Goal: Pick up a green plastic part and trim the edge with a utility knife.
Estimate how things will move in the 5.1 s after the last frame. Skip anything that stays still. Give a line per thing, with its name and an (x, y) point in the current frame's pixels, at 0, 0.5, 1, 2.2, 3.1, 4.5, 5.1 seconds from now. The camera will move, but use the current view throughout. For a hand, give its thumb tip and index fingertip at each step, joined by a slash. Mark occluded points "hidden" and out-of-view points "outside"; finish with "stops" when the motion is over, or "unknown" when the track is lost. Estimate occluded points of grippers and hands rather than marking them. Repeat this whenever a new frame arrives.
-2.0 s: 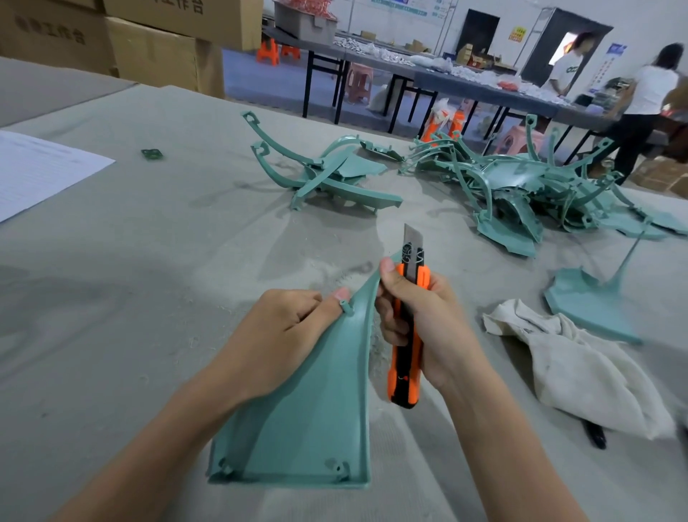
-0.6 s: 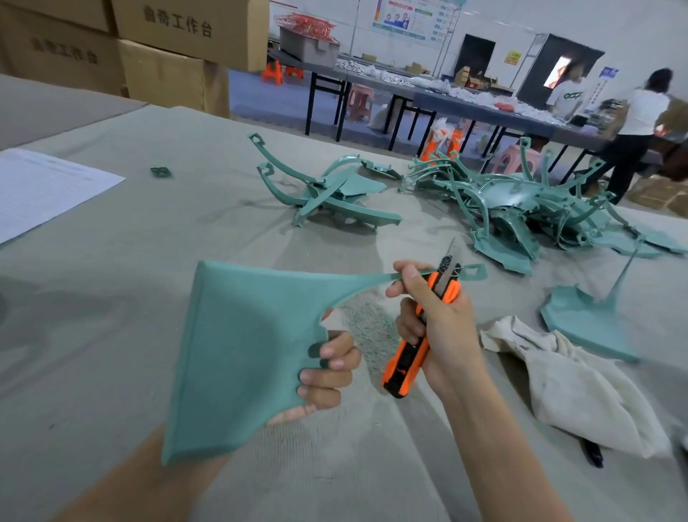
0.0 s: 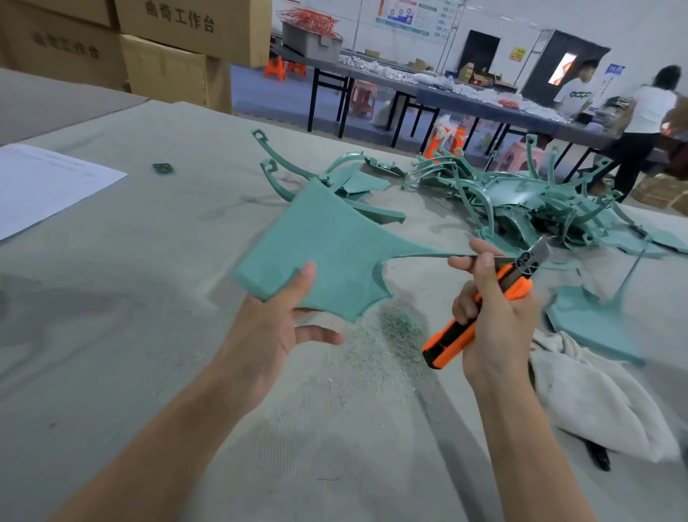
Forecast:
green plastic part with long curved arm: (320, 253) (308, 224) (375, 254) (281, 248) (307, 269) (315, 284) (304, 254)
orange and black utility knife: (484, 307) (438, 318) (434, 326) (356, 328) (389, 305) (404, 286) (428, 288)
left hand: (314, 262)/(318, 245) (278, 259)/(286, 219) (278, 298)/(287, 276) (313, 265)/(306, 289) (349, 299)/(358, 305) (342, 335)/(345, 306) (323, 310)/(327, 264)
right hand: (484, 254)/(471, 247) (425, 264)/(394, 266) (418, 268)/(434, 302) (326, 314)/(345, 334) (369, 283)/(381, 317) (386, 262)/(391, 301) (420, 256)/(401, 291)

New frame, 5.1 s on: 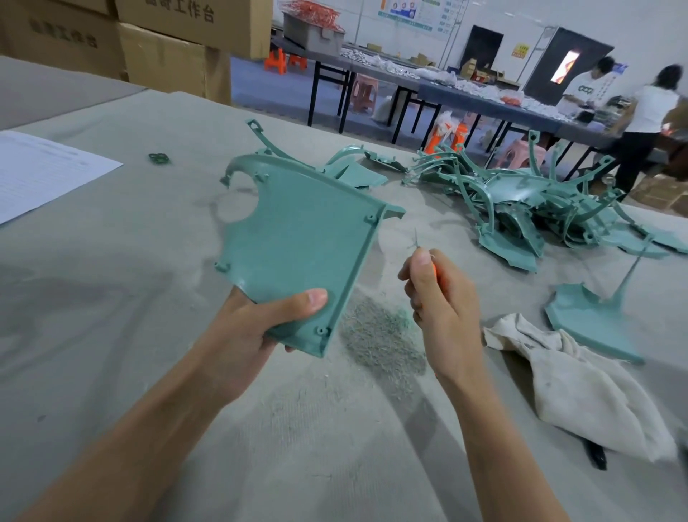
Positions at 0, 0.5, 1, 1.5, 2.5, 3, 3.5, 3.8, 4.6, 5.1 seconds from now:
green plastic part with long curved arm: (301, 245) (290, 250) (329, 277) (372, 245) (328, 264) (332, 279) stops
orange and black utility knife: (428, 282) (387, 321) (442, 325) (435, 328) (379, 309) (370, 313) (360, 305) (360, 303) (358, 303) (366, 301)
left hand: (320, 303)/(325, 256) (324, 287)/(325, 270) (348, 339)/(353, 276) (352, 320)/(368, 289) (301, 291)/(320, 247) (314, 308)/(320, 259) (315, 310)/(319, 260) (316, 302)/(318, 260) (321, 299)/(327, 263) (321, 301)/(327, 264)
right hand: (420, 249)/(400, 286) (332, 304)/(356, 320) (435, 255)/(421, 273) (418, 265)/(423, 281) (367, 285)/(367, 324) (354, 295)/(361, 337) (349, 288)/(361, 332) (350, 284)/(355, 326) (347, 285)/(354, 327) (350, 283)/(358, 319)

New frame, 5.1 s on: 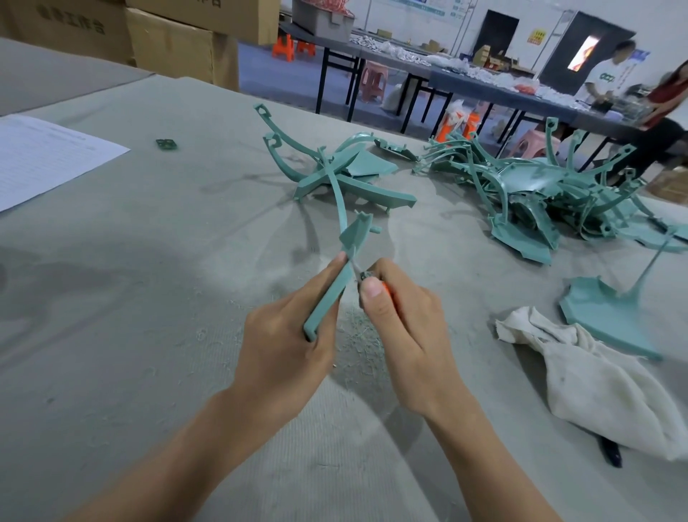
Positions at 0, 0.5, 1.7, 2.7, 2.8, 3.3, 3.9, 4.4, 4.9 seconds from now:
green plastic part with long curved arm: (340, 271) (354, 281) (353, 280) (334, 257) (335, 256) (326, 255) (362, 280) (340, 266) (348, 269)
orange and black utility knife: (378, 291) (413, 276) (412, 278) (418, 322) (418, 322) (441, 317) (423, 322) (448, 311) (457, 314)
left hand: (331, 290)/(338, 252) (348, 298)/(351, 253) (341, 306)/(351, 259) (339, 292)/(354, 263) (337, 289)/(355, 264) (317, 280)/(336, 246) (336, 311)/(367, 263) (326, 292)/(347, 253) (339, 290)/(367, 267)
right hand: (362, 272)/(370, 309) (398, 250)/(401, 290) (398, 253)/(401, 287) (365, 284)/(402, 321) (371, 284)/(401, 322) (387, 285)/(390, 254) (391, 277)/(399, 298) (426, 249)/(415, 269) (437, 247)/(420, 259)

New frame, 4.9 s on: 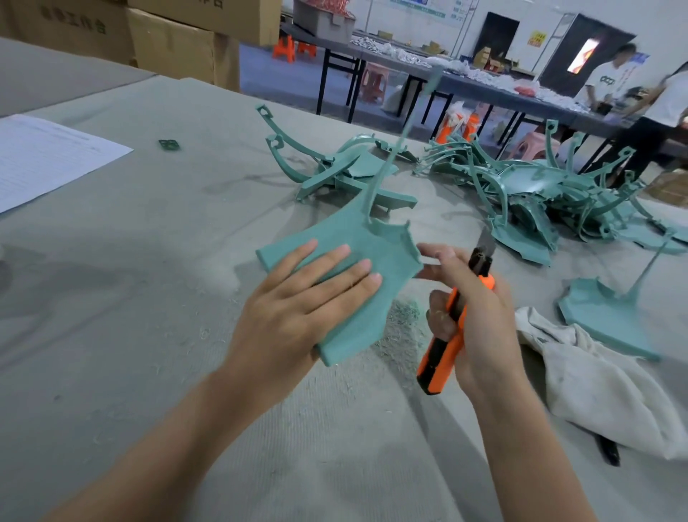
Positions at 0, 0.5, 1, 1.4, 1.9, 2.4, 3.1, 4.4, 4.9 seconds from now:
green plastic part with long curved arm: (349, 269) (377, 260) (398, 289) (354, 255) (356, 263) (331, 248) (342, 261) (333, 254) (356, 274)
orange and black utility knife: (457, 314) (461, 316) (462, 318) (405, 326) (410, 326) (404, 320) (401, 300) (407, 302) (412, 295)
left hand: (341, 290)/(368, 267) (307, 264)/(320, 243) (350, 328)/(385, 249) (305, 300)/(334, 240) (306, 315)/(340, 251) (297, 321)/(312, 253) (311, 312)/(323, 260) (295, 312)/(317, 254) (322, 316)/(340, 270)
right hand: (437, 248)/(421, 260) (435, 267)/(449, 299) (438, 259)/(447, 287) (365, 311)/(372, 224) (364, 297)/(372, 231) (405, 265)/(366, 281) (378, 271)/(386, 319) (387, 276)/(392, 320) (405, 259)/(407, 310)

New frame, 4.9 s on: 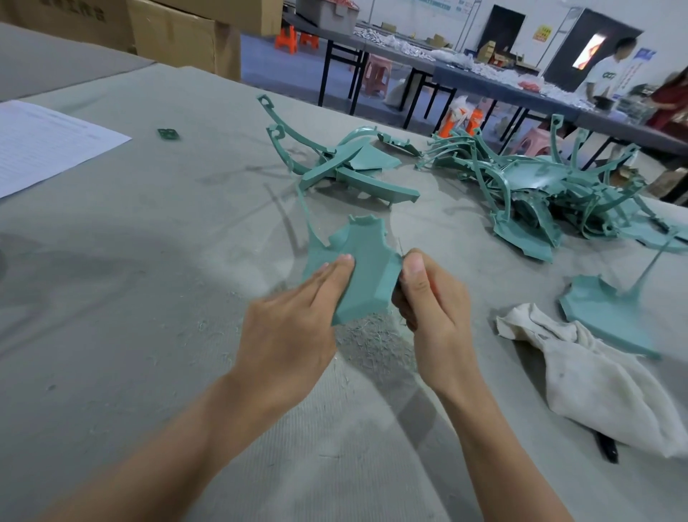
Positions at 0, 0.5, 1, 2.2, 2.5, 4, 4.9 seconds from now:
green plastic part with long curved arm: (357, 267) (350, 258) (341, 253) (349, 255) (359, 266) (376, 263) (336, 377)
orange and black utility knife: (414, 288) (426, 314) (425, 321) (425, 322) (437, 326) (445, 314) (438, 329)
left hand: (322, 309)/(341, 262) (302, 287)/(342, 246) (296, 279)/(333, 236) (300, 283)/(337, 242) (306, 283)/(354, 247) (307, 262)/(360, 215) (321, 275)/(341, 272)
right hand: (408, 251)/(408, 304) (382, 294)/(410, 305) (396, 257)/(405, 297) (394, 270)/(403, 313) (410, 286)/(417, 334) (407, 269)/(409, 287) (416, 258)/(415, 278)

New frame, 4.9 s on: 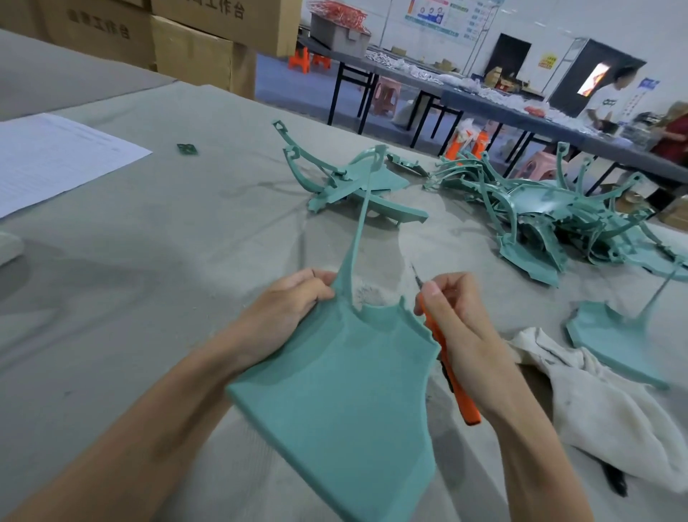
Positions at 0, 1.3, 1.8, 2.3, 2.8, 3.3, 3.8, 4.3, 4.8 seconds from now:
green plastic part with long curved arm: (344, 393) (340, 397) (341, 394) (335, 392) (336, 404) (345, 422) (342, 429) (342, 432) (342, 420)
orange and black utility knife: (446, 350) (407, 320) (401, 312) (404, 311) (404, 316) (438, 307) (461, 304) (470, 300) (497, 302)
left hand: (333, 292)/(352, 289) (344, 296)/(364, 310) (340, 299)/(341, 301) (353, 315)/(345, 303) (346, 308)/(337, 306) (357, 323)/(347, 321) (364, 334)/(352, 334) (364, 342)/(353, 340) (365, 332)/(365, 340)
right hand: (426, 279)/(424, 298) (390, 322)/(373, 293) (389, 313)/(371, 296) (390, 312)/(374, 296) (387, 318)/(376, 288) (409, 295)/(406, 266) (425, 285)/(431, 258) (437, 280)/(447, 253) (450, 266)/(464, 260)

